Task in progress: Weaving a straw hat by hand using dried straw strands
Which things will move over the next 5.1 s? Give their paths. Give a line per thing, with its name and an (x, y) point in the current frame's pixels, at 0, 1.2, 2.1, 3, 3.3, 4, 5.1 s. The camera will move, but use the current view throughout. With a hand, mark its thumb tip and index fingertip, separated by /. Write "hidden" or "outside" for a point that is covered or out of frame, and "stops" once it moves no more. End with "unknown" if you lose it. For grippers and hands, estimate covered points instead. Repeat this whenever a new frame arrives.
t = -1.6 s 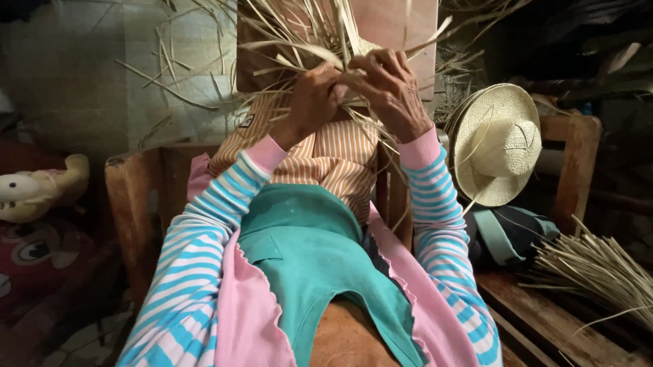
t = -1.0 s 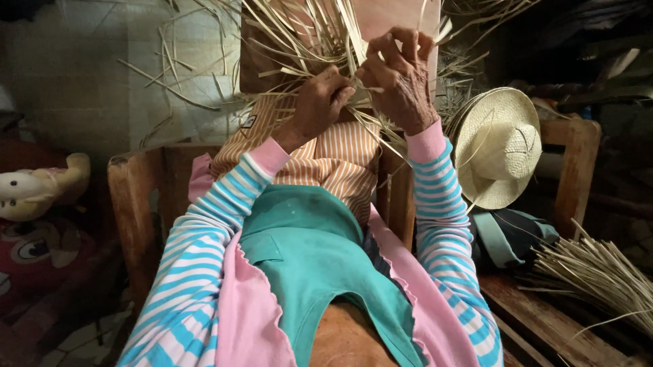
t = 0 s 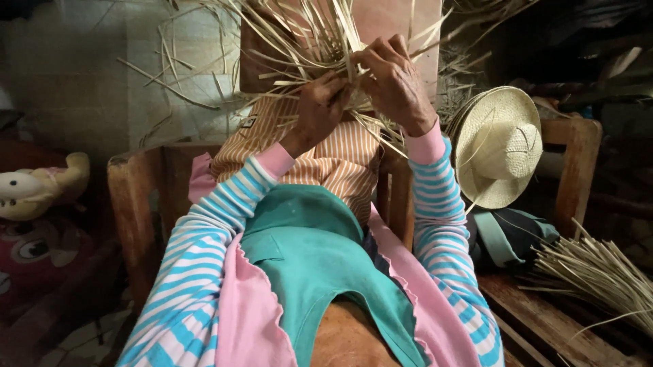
partly woven straw hat with loose strands: (349, 61) (364, 68) (358, 64) (355, 72) (354, 66) (367, 71) (367, 28)
left hand: (353, 86)/(355, 83) (351, 79)/(350, 91) (358, 80)/(347, 93) (363, 91)/(359, 79) (363, 91)/(359, 84) (355, 82)/(343, 97) (353, 36)/(338, 51)
right hand: (364, 77)/(354, 61) (366, 108)/(354, 109) (372, 83)/(357, 86) (374, 74)/(363, 64) (364, 77)/(367, 82) (362, 112)/(362, 111) (389, 33)/(383, 26)

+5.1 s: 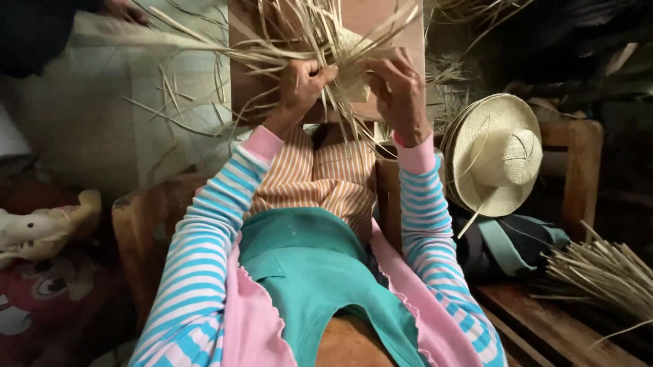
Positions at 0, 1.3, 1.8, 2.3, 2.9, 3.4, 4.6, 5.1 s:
partly woven straw hat with loose strands: (347, 61) (334, 50) (339, 50) (350, 49) (344, 48) (336, 47) (341, 57) (348, 59)
left hand: (336, 67)/(323, 82) (322, 57)/(323, 58) (306, 212)/(318, 204) (345, 118)/(356, 129) (329, 63)/(322, 73) (333, 79)/(331, 81) (339, 78)/(335, 85) (344, 79)/(344, 82)
right hand: (367, 67)/(360, 61) (341, 67)/(345, 59) (339, 68)/(350, 60) (346, 78)/(356, 64) (341, 68)/(346, 61) (333, 69)/(334, 55) (344, 58)/(338, 59) (358, 61)/(369, 71)

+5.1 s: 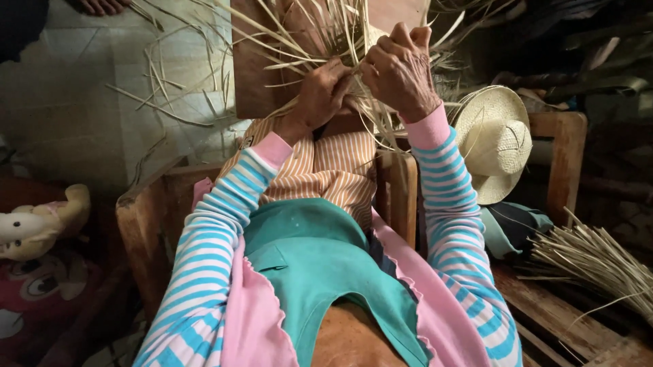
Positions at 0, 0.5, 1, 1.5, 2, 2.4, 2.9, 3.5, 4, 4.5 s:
partly woven straw hat with loose strands: (357, 55) (370, 65) (356, 65) (354, 67) (364, 68) (369, 70) (353, 65) (352, 72) (356, 76) (359, 73)
left hand: (353, 75)/(352, 77) (350, 77)/(343, 91) (353, 83)/(355, 83) (355, 86)/(354, 87) (349, 88)/(352, 88) (358, 84)/(357, 89) (355, 81)/(352, 93) (356, 85)/(357, 89) (362, 94)/(359, 88) (355, 94)/(350, 103)
right hand: (368, 57)/(379, 67) (425, 9)/(413, 17) (372, 48)/(348, 44) (349, 74)/(353, 70) (358, 113)/(360, 116) (367, 125)/(360, 123) (355, 90)/(356, 88) (358, 66)/(364, 74) (374, 79)/(369, 77) (358, 95)/(362, 95)

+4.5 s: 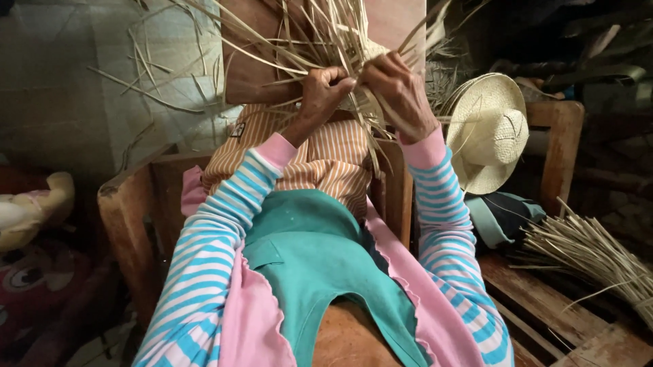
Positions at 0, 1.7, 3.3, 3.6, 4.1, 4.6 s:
partly woven straw hat with loose strands: (357, 57) (368, 65) (348, 51) (349, 51) (353, 55) (354, 56)
left hand: (353, 80)/(348, 89) (350, 85)/(344, 55) (348, 73)/(341, 73) (344, 70)/(339, 78) (341, 72)/(335, 82) (343, 74)/(346, 79)
right hand: (357, 81)/(360, 81) (406, 81)/(423, 68) (338, 69)/(344, 71) (335, 65)/(347, 69) (346, 74)/(347, 71) (363, 54)/(364, 69)

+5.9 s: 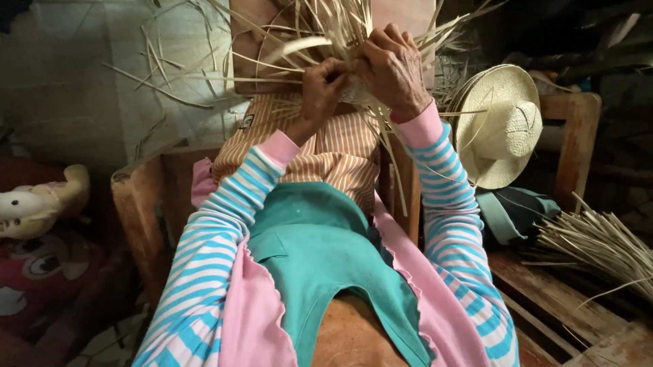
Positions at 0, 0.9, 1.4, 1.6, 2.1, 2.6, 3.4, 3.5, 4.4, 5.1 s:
partly woven straw hat with loose strands: (355, 55) (352, 57) (366, 62) (370, 65) (365, 59) (360, 71) (367, 79) (369, 78) (375, 75) (364, 38)
left hand: (355, 73)/(353, 73) (356, 79)/(353, 82) (356, 81)/(359, 78) (352, 83)/(358, 85) (353, 71)/(349, 81) (358, 85)/(353, 91) (369, 94)/(369, 93) (368, 94)/(369, 97) (364, 79)/(341, 92) (348, 53)/(324, 72)
right hand: (359, 55)/(365, 59) (357, 63)/(356, 67) (356, 84)/(360, 94) (359, 107)/(360, 109) (372, 81)/(369, 80) (363, 61)/(364, 65) (370, 91)/(374, 78) (370, 90)/(375, 85) (364, 110)/(365, 111) (366, 81)/(353, 79)

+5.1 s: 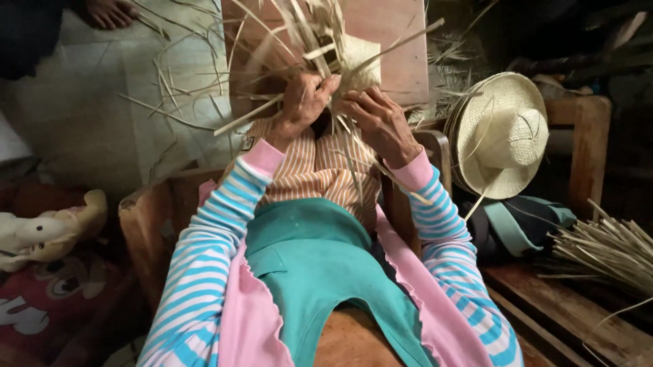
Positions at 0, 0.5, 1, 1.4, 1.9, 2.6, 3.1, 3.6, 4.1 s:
partly woven straw hat with loose strands: (349, 65) (340, 56) (339, 60) (352, 64) (332, 64) (329, 64) (334, 64) (339, 64) (344, 67)
left hand: (337, 78)/(316, 97) (336, 76)/(330, 66) (330, 74)/(325, 65) (344, 71)/(324, 68) (321, 73)/(311, 89) (325, 83)/(322, 83) (323, 79)/(322, 84) (329, 82)/(329, 86) (341, 83)/(337, 80)
right hand: (351, 107)/(338, 106) (343, 70)/(336, 60) (342, 69)/(350, 71) (402, 122)/(394, 116) (332, 87)/(331, 70) (314, 86)/(323, 83) (328, 96)/(330, 93) (348, 69)/(338, 74) (350, 70)/(366, 70)

